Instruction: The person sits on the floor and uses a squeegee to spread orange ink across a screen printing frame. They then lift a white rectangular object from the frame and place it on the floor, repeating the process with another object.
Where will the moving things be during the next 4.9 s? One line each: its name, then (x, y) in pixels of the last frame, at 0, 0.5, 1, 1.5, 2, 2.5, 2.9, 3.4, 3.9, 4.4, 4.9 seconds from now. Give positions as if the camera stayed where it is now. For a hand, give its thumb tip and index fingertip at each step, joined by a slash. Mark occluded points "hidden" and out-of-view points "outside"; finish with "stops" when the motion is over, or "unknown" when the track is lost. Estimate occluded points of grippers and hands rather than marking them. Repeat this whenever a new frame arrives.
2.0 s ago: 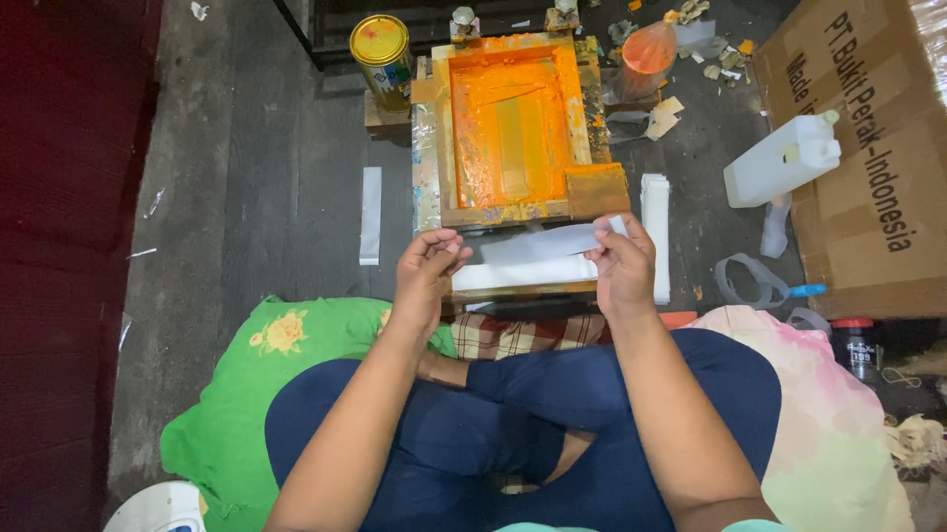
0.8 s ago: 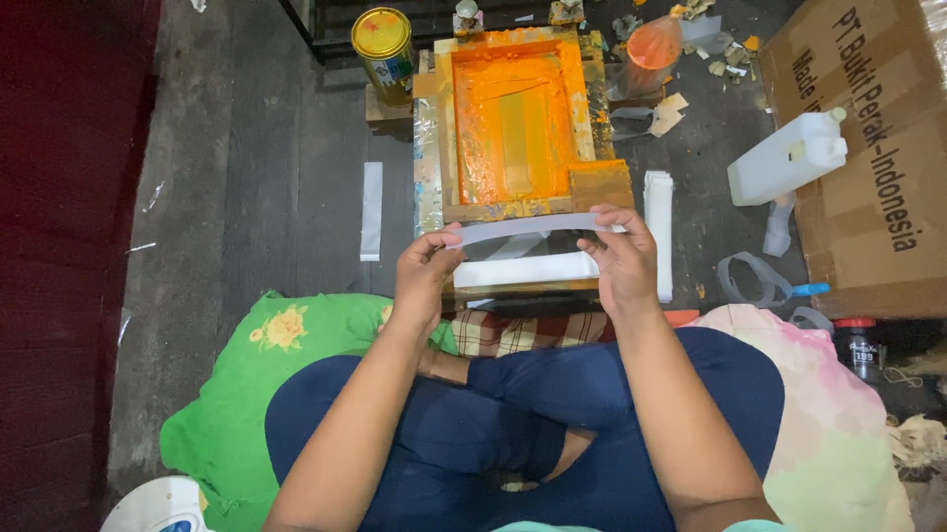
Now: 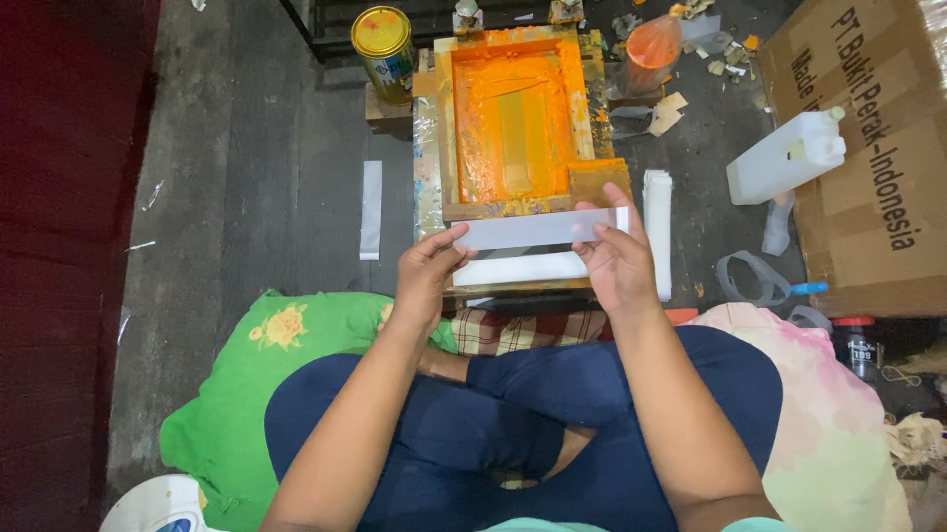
translucent white strip: (539, 229) (546, 235) (572, 260) (571, 251) (557, 249) (530, 241) (521, 237) (520, 235) (517, 236) (513, 235) (505, 242)
left hand: (463, 252)/(460, 229) (472, 251)/(465, 228) (511, 282)/(513, 257) (504, 272)/(499, 254) (489, 255)/(477, 243) (457, 243)/(451, 232) (449, 239)/(435, 237) (446, 239)/(428, 239) (444, 239)/(423, 234) (445, 238)/(438, 211) (466, 256)/(470, 221)
right hand: (599, 227)/(608, 190) (561, 243)/(557, 209) (520, 268)/(510, 247) (533, 258)/(526, 243) (544, 249)/(539, 232) (559, 237)/(556, 231) (563, 236)/(559, 220) (572, 235)/(565, 218) (582, 234)/(571, 216) (575, 236)/(568, 218) (563, 241)/(556, 224)

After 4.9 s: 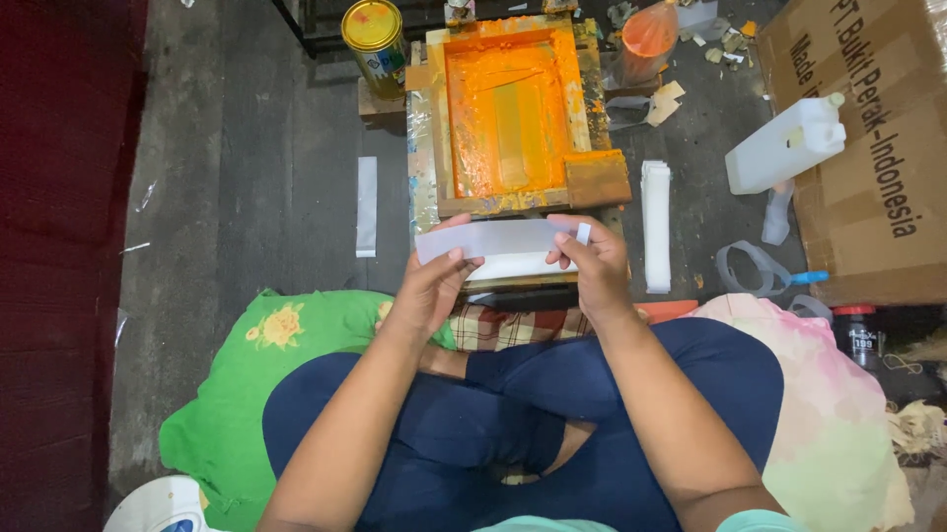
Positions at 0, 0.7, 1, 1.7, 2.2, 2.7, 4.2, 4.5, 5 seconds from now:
translucent white strip: (500, 236) (479, 257) (475, 267) (470, 269) (472, 265) (477, 264) (515, 245) stops
left hand: (461, 252)/(464, 216) (487, 267)/(490, 233) (506, 274)/(510, 247) (506, 269)/(509, 256) (501, 264)/(503, 250) (500, 265)/(501, 245) (448, 249)/(442, 228) (442, 252)/(435, 230) (442, 255)/(436, 234)
right hand: (559, 235)/(552, 217) (534, 255)/(534, 240) (521, 270)/(524, 254) (517, 272)/(524, 260) (527, 263)/(535, 251) (536, 255)/(545, 246) (575, 242)/(580, 232) stops

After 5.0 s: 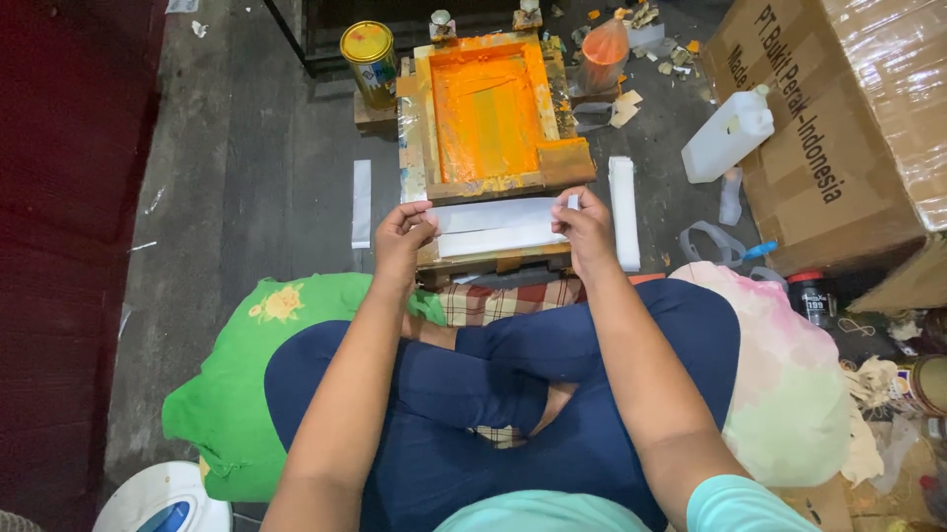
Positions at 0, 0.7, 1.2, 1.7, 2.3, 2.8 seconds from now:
translucent white strip: (500, 214) (501, 212) (502, 211) (498, 204) (456, 200) (472, 194)
left hand: (434, 223)/(428, 205) (435, 223)/(428, 205) (435, 222)/(429, 204) (432, 214)/(426, 192) (448, 217)/(444, 198) (476, 230)/(472, 209)
right hand: (552, 207)/(559, 201) (555, 204)/(562, 198) (557, 202)/(563, 197) (549, 206)/(557, 200) (506, 236)/(516, 230) (485, 251)/(493, 248)

